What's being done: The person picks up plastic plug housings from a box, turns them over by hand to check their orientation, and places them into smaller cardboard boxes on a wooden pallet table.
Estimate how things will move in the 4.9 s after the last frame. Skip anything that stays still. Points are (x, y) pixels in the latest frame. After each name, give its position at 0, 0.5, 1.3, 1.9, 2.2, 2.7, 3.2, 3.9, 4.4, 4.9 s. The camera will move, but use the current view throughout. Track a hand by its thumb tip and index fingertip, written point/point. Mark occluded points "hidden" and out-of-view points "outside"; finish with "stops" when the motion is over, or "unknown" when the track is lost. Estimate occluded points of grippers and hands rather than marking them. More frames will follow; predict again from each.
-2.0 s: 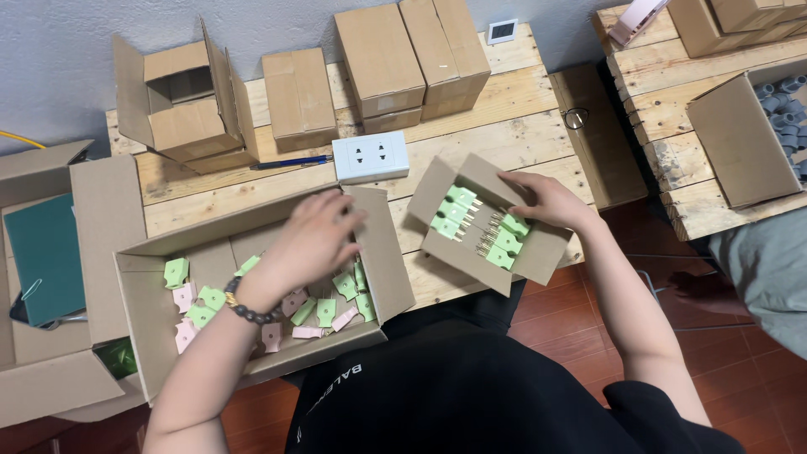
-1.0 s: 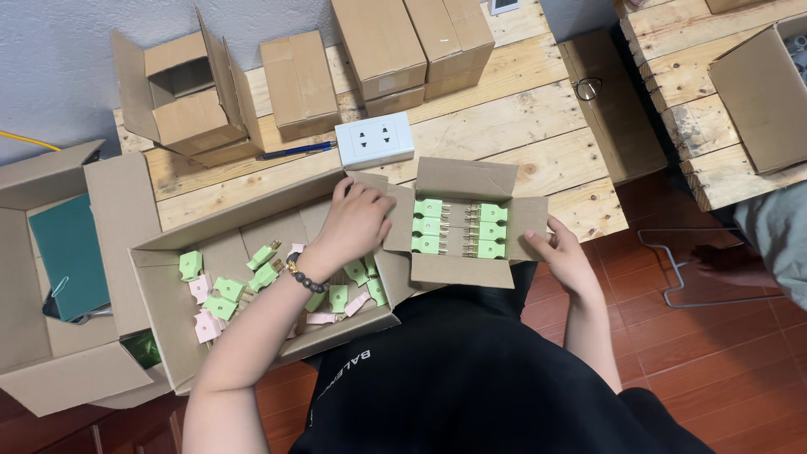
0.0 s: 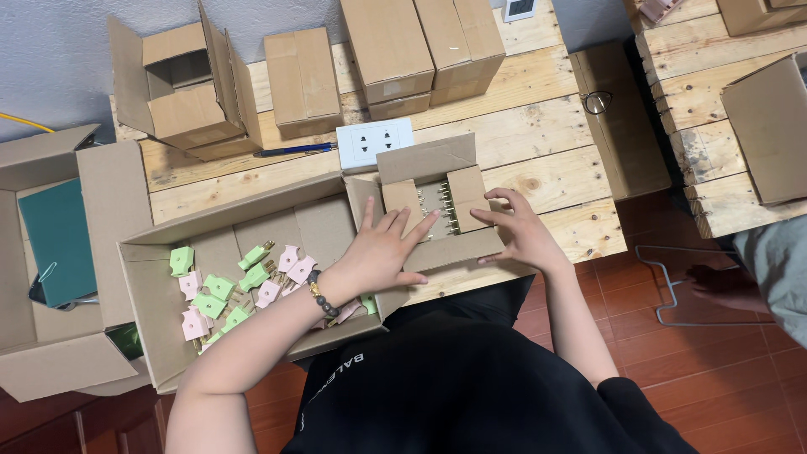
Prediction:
small cardboard box packed with green plugs: (435, 208) (433, 200) (445, 220) (448, 239) (449, 243) (398, 140) (262, 63) (282, 65) stops
left hand: (426, 282)/(435, 213) (402, 229)/(423, 150) (420, 236)/(433, 215) (413, 254)/(438, 217) (416, 253)/(437, 213) (283, 199)/(269, 160) (291, 199)/(282, 168) (295, 208)/(297, 190) (297, 206)/(298, 188) (235, 174)/(231, 145)
right hand: (477, 266)/(473, 214) (471, 221)/(488, 180) (475, 270)/(481, 216) (498, 254)/(492, 224) (509, 234)/(495, 221) (447, 179)/(468, 141) (286, 82)/(306, 108) (299, 89)/(320, 107) (308, 83)/(326, 106) (290, 230)/(276, 199)

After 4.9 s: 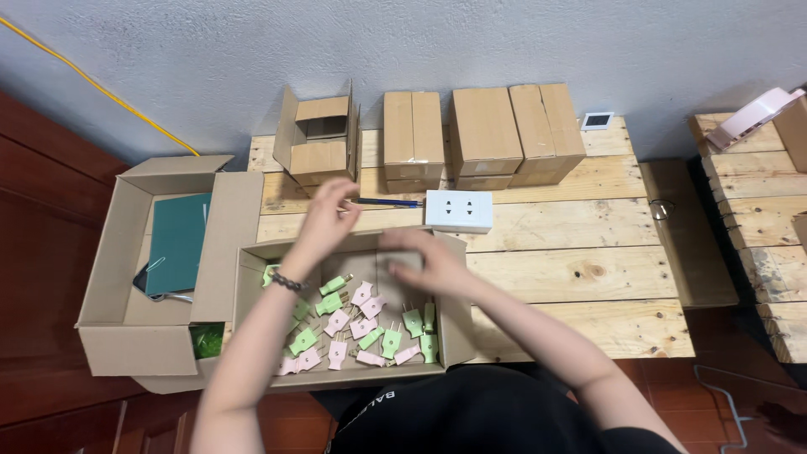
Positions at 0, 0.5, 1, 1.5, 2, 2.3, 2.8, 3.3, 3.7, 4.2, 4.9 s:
small empty cardboard box: (320, 136) (318, 135) (317, 140) (556, 232) (559, 261) (563, 265) (554, 269) (551, 263) (555, 265) (568, 264) (562, 265)
large cardboard box of pink and green plugs: (340, 306) (340, 306) (340, 306) (340, 306) (340, 306) (340, 306) (340, 306) (340, 306) (340, 306) (340, 306) (367, 305)
left hand: (356, 210)/(359, 187) (323, 189)/(330, 144) (311, 145)/(307, 136) (524, 263)/(523, 259) (569, 328)/(573, 315) (555, 290)/(541, 286) (512, 278)/(543, 270) (494, 256)/(545, 208) (504, 246)/(531, 214) (438, 320)/(444, 282) (473, 324)/(480, 306)
right hand: (391, 263)/(384, 236) (402, 320)/(398, 306) (404, 317)/(397, 309) (587, 315)/(570, 260) (629, 303)/(608, 285) (600, 323)/(599, 303) (530, 328)/(568, 262) (526, 328)/(556, 271) (539, 337)/(560, 281) (530, 297)/(544, 263) (517, 291)/(534, 255)

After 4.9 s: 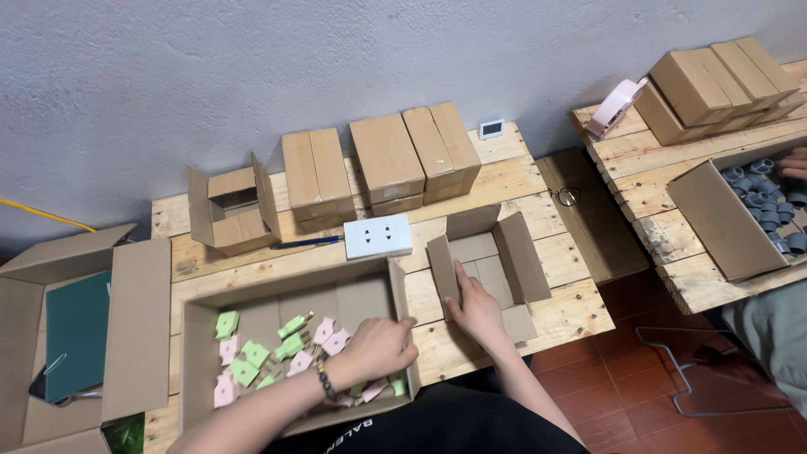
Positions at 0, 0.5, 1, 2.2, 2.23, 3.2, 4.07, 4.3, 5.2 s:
small empty cardboard box: (484, 265) (492, 266) (512, 270) stops
large cardboard box of pink and green plugs: (300, 349) (356, 320) (361, 335) stops
pink plastic plug: (300, 363) (300, 363) (300, 363) (355, 336) (355, 335) (311, 317) (344, 342) (342, 336) (336, 323)
left hand: (408, 343)/(414, 323) (474, 310)/(466, 300) (362, 302)/(367, 276) (367, 378)/(367, 345) (367, 377)/(368, 346) (336, 311)/(334, 278) (371, 336)/(356, 290) (363, 322)/(357, 287) (373, 315)/(362, 282)
right hand: (448, 299)/(457, 261) (462, 303)/(461, 258) (479, 284)/(482, 259) (387, 370)/(386, 354) (386, 371)/(386, 355) (369, 346)/(364, 284) (399, 322)/(407, 278) (401, 311)/(409, 277) (398, 286)/(376, 245)

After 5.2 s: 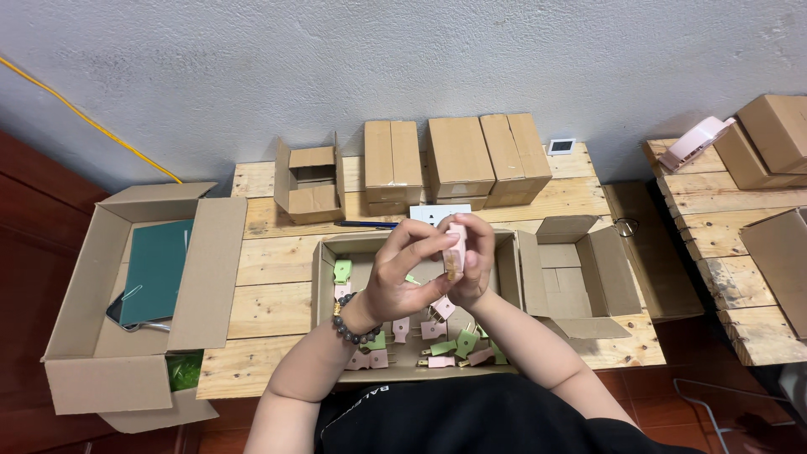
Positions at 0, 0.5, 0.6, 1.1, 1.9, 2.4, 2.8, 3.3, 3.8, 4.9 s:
pink plastic plug: (454, 250) (457, 240) (456, 237) (459, 242) (451, 228) (454, 222) (450, 226) (449, 236) (447, 230) (453, 220)
left hand: (456, 271)/(455, 236) (456, 250)/(455, 214) (452, 246)/(453, 209) (455, 254)/(452, 232) (439, 234)/(441, 222) (443, 239)/(438, 213) (443, 234)/(439, 208) (452, 252)/(438, 226) (453, 245)/(449, 212) (442, 225)/(450, 194)
right hand: (475, 254)/(458, 216) (466, 264)/(480, 233) (471, 261)/(477, 231) (474, 253)/(480, 231) (463, 245)/(466, 223) (466, 237)/(468, 207) (463, 246)/(473, 217) (459, 236)/(446, 208) (465, 242)/(464, 203) (452, 241)/(469, 211)

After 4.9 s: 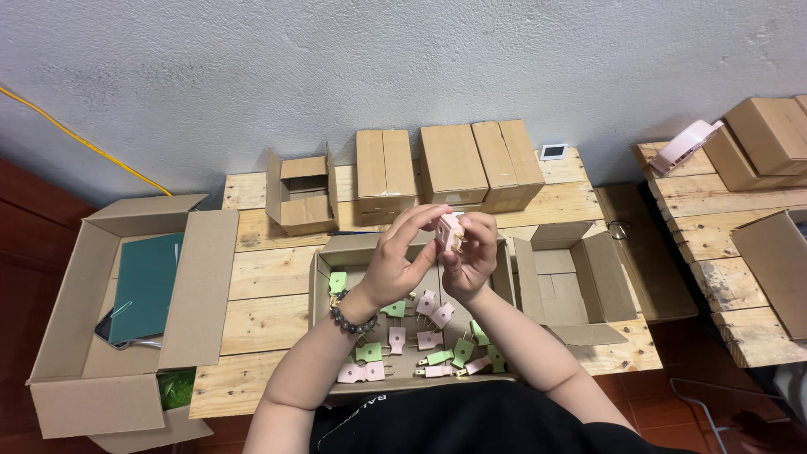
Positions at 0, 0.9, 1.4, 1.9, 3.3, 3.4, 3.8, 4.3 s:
pink plastic plug: (449, 232) (441, 252) (446, 257) (449, 246) (442, 246) stops
left hand: (438, 238)/(445, 207) (457, 267)/(445, 236) (451, 261)/(435, 238) (450, 261)/(439, 227) (452, 261)/(442, 231) (449, 260)/(439, 225) stops
right hand: (448, 252)/(464, 221) (467, 260)/(460, 231) (457, 267)/(440, 233) (472, 253)/(468, 227) (454, 243)/(442, 222) (460, 242)/(452, 221) (463, 259)/(462, 221) (460, 262)/(452, 230)

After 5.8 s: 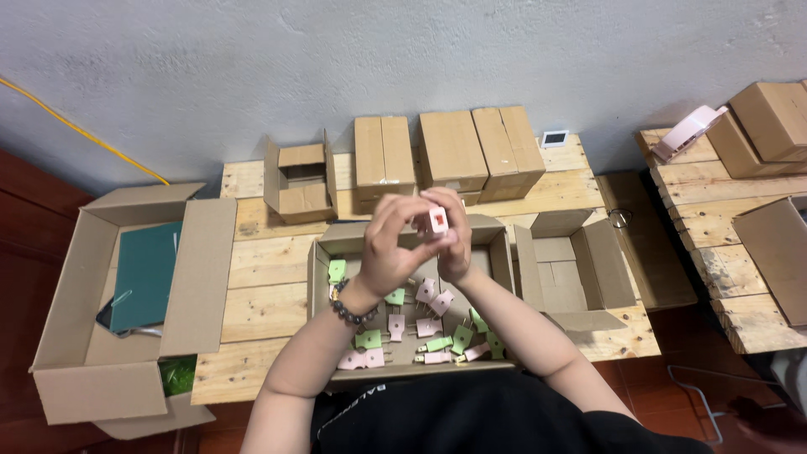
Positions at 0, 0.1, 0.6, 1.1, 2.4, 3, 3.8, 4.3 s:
pink plastic plug: (435, 222) (425, 207) (413, 179) (407, 205) hidden hidden hidden hidden
left hand: (450, 238)/(435, 206) (437, 224)/(419, 193) (420, 191)/(411, 162) (414, 219)/(405, 199) (418, 190)/(420, 194) (422, 205)/(418, 190) (432, 185)/(432, 192) (433, 186)/(435, 194)
right hand: (455, 230)/(425, 191) (443, 219)/(419, 190) (402, 249)/(409, 231) (450, 212)/(450, 214) (453, 206)/(450, 197) (454, 202)/(451, 191) (457, 217)/(458, 189) (450, 216)/(467, 192)

